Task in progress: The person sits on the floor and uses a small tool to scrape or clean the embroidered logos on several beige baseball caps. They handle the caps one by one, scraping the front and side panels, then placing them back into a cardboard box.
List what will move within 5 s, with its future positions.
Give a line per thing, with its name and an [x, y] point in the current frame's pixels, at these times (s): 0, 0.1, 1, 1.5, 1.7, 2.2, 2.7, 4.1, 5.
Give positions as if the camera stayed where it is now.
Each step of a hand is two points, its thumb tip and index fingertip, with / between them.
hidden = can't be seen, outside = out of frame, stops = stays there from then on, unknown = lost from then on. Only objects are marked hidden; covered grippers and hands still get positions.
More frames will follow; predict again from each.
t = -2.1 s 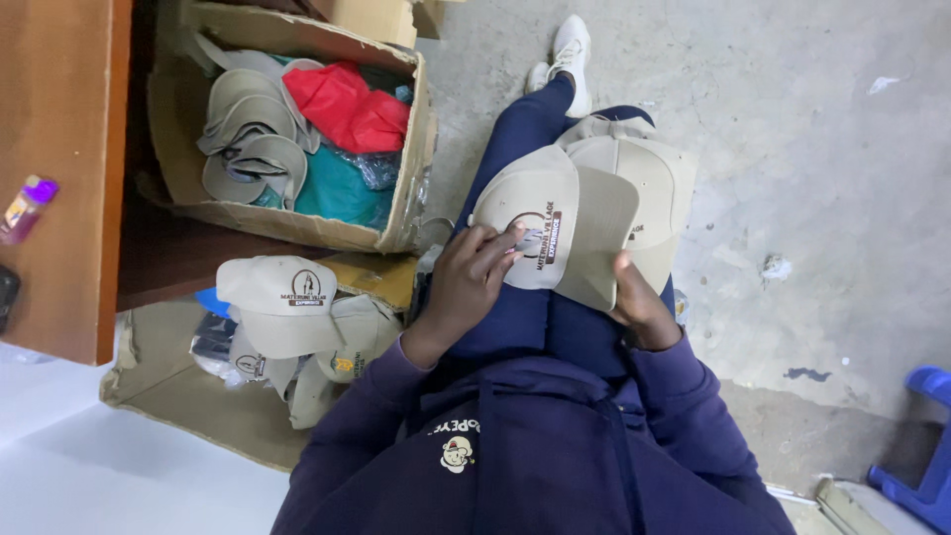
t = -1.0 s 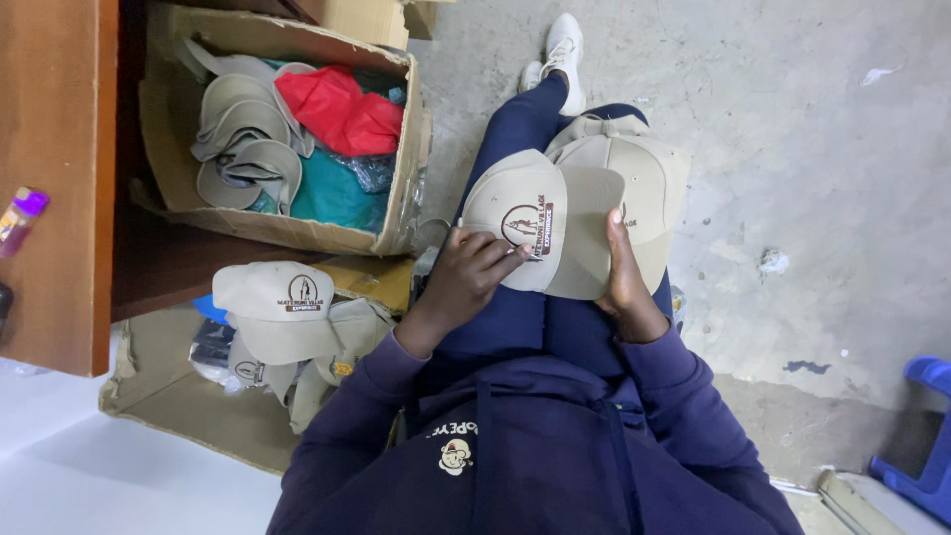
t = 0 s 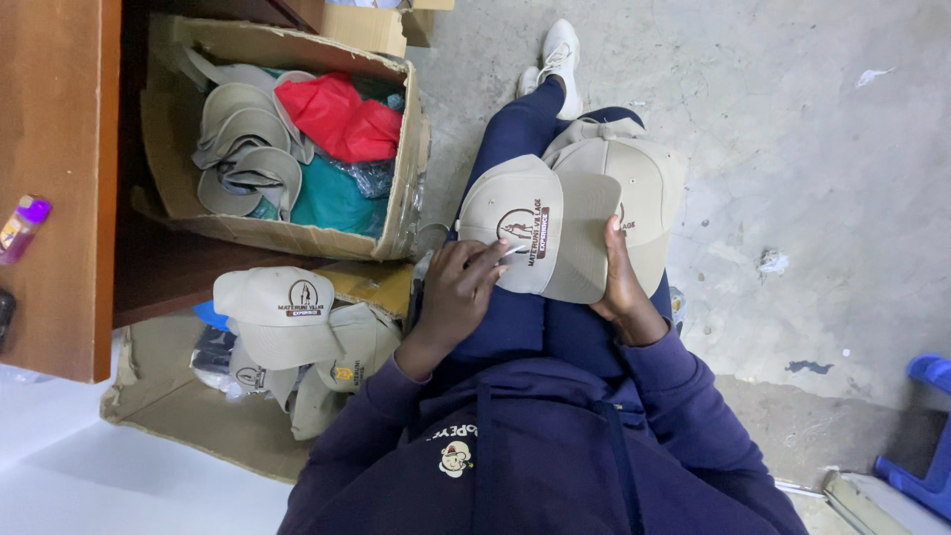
small metal thread snips: [513, 251] [510, 257] [503, 249] [505, 232] [481, 231] [421, 227] [335, 283] hidden [498, 232]
beige cap with brown logo: [538, 227] [538, 227] [536, 227] [530, 225] [530, 225] [517, 231] [274, 300] [360, 287] [360, 287]
beige cap with brown logo: [640, 190] [640, 190] [640, 190] [640, 190] [640, 190] [640, 190] [640, 190] [551, 231] [589, 220]
left hand: [503, 273]/[508, 251] [505, 278]/[511, 256] [499, 274]/[500, 254] [501, 257]/[500, 226] [527, 298]/[483, 303] [436, 222]/[441, 181] [343, 297]/[340, 308] [511, 179]/[534, 160] [519, 240]/[517, 215]
right hand: [626, 219]/[569, 212] [625, 219]/[570, 213] [609, 265]/[559, 247] [597, 281]/[553, 242] [598, 285]/[558, 247] [578, 372]/[564, 279] [535, 292]/[525, 273] [559, 327]/[541, 315] [703, 264]/[648, 220]

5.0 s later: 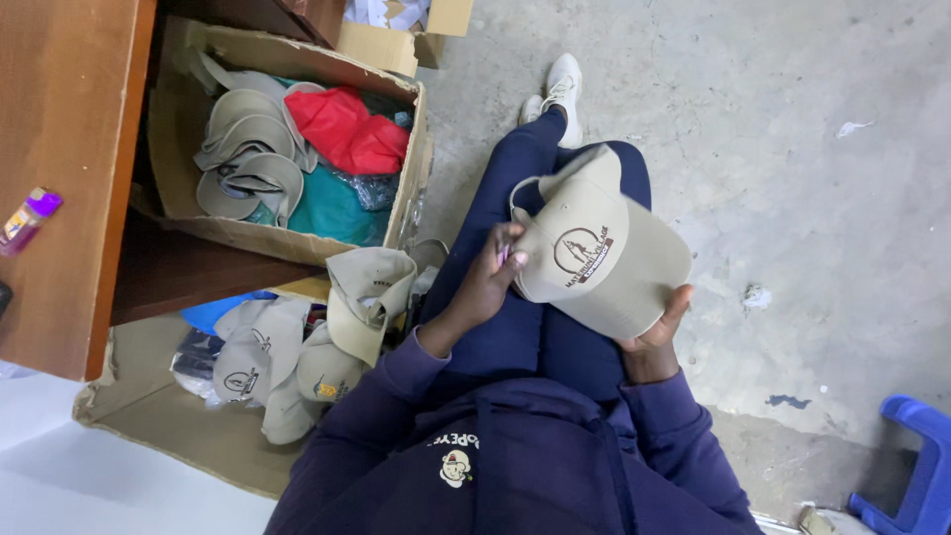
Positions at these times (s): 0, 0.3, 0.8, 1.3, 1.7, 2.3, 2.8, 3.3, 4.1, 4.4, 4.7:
small metal thread snips: [504, 254] [493, 248] [509, 264] [513, 266] [516, 265] [526, 269] [508, 264] [521, 264] stops
beige cap with brown logo: [599, 248] [571, 250] [572, 256] [572, 256] [573, 257] [576, 248] [567, 245] [564, 242] [572, 242] stops
left hand: [523, 262]/[523, 238] [510, 274]/[497, 234] [510, 285]/[514, 256] [508, 285]/[514, 256] [511, 284]/[521, 255] [518, 291]/[524, 267] [514, 287]/[525, 269] [518, 283]/[526, 264] [521, 281]/[528, 260] [524, 276]/[531, 257] [522, 286]/[527, 261]
right hand: [699, 296]/[648, 251] [657, 292]/[602, 262] [680, 277]/[595, 260] [679, 263]/[596, 241] [676, 264]/[593, 242] [634, 303]/[572, 254] [636, 310]/[580, 265] [616, 317]/[576, 259] [616, 318]/[582, 256] [624, 305]/[584, 256] [625, 285]/[579, 259]

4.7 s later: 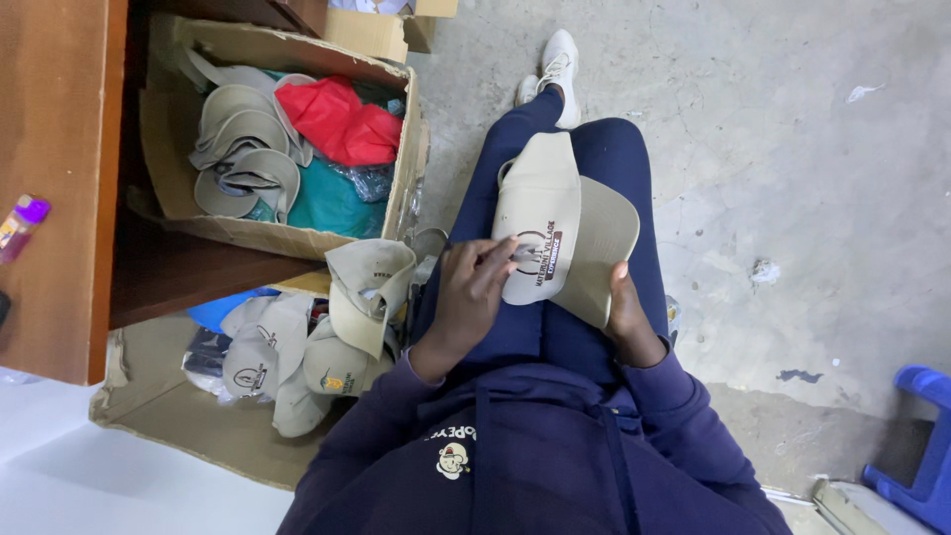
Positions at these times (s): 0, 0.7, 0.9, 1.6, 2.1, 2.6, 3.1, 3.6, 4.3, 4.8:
right hand: [622, 266]/[574, 242] [617, 271]/[570, 243] [615, 270]/[571, 245] [623, 265]/[571, 235] [618, 271]/[576, 252] [619, 267]/[564, 238] [616, 257]/[571, 232] [620, 254]/[567, 229] [621, 258]/[567, 239] [624, 256]/[556, 251]

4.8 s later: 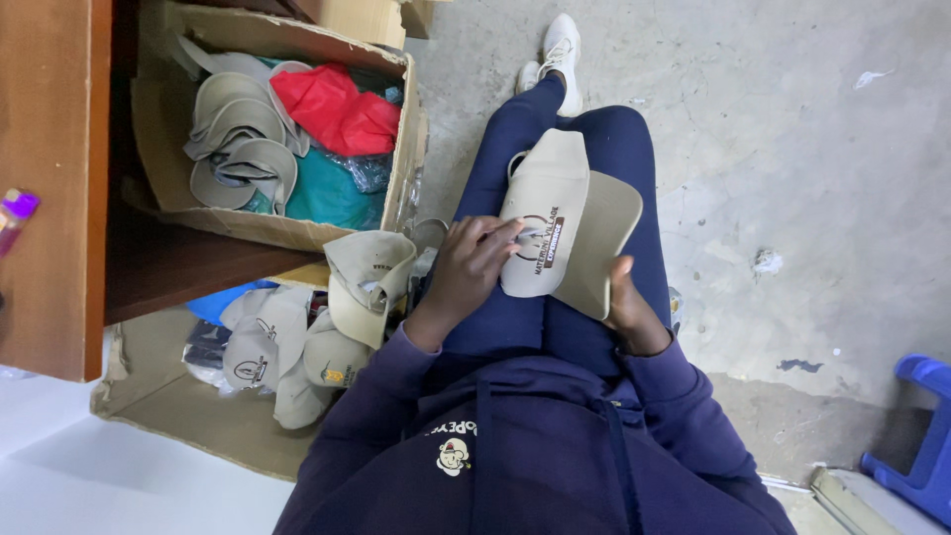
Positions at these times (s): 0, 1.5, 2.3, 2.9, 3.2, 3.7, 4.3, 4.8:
small metal thread snips: [523, 235] [518, 254] [523, 253] [518, 261] hidden hidden hidden [306, 225]
beige cap with brown logo: [566, 224] [562, 224] [563, 226] [570, 218] [568, 218] [562, 219] [469, 204] [306, 326]
left hand: [518, 254]/[525, 235] [522, 273]/[523, 258] [524, 264]/[525, 249] [522, 282]/[524, 261] [522, 309]/[513, 307] [465, 226]/[460, 175] [394, 253]/[394, 224] [309, 242]/[322, 237]
right hand: [628, 248]/[559, 243] [633, 219]/[559, 234] [630, 228]/[568, 222] [643, 254]/[579, 230] [635, 265]/[583, 229] [616, 310]/[573, 224] [557, 291]/[544, 244] [552, 253]/[540, 244]

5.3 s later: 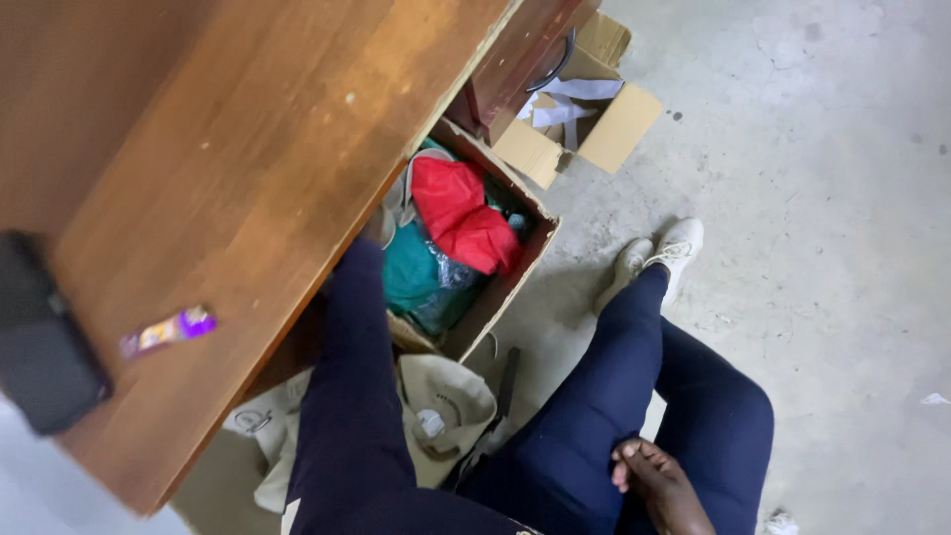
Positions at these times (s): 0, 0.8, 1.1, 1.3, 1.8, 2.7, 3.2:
beige cap with yellow logo: hidden [402, 248] [580, 354] [682, 504] [664, 450] [670, 478] [812, 466]
beige cap with brown logo: hidden hidden [410, 337] [410, 337] [409, 277] [564, 259] outside
left hand: [337, 140]/[314, 137] [404, 276]/[391, 274] [547, 446]/[539, 443] outside [474, 250]/[481, 249] [502, 385]/[518, 353] outside
right hand: [629, 455]/[617, 467] [618, 452]/[603, 466] [743, 516]/[629, 451] [755, 519]/[705, 492] [721, 485]/[708, 486] [736, 521]/[721, 490] outside

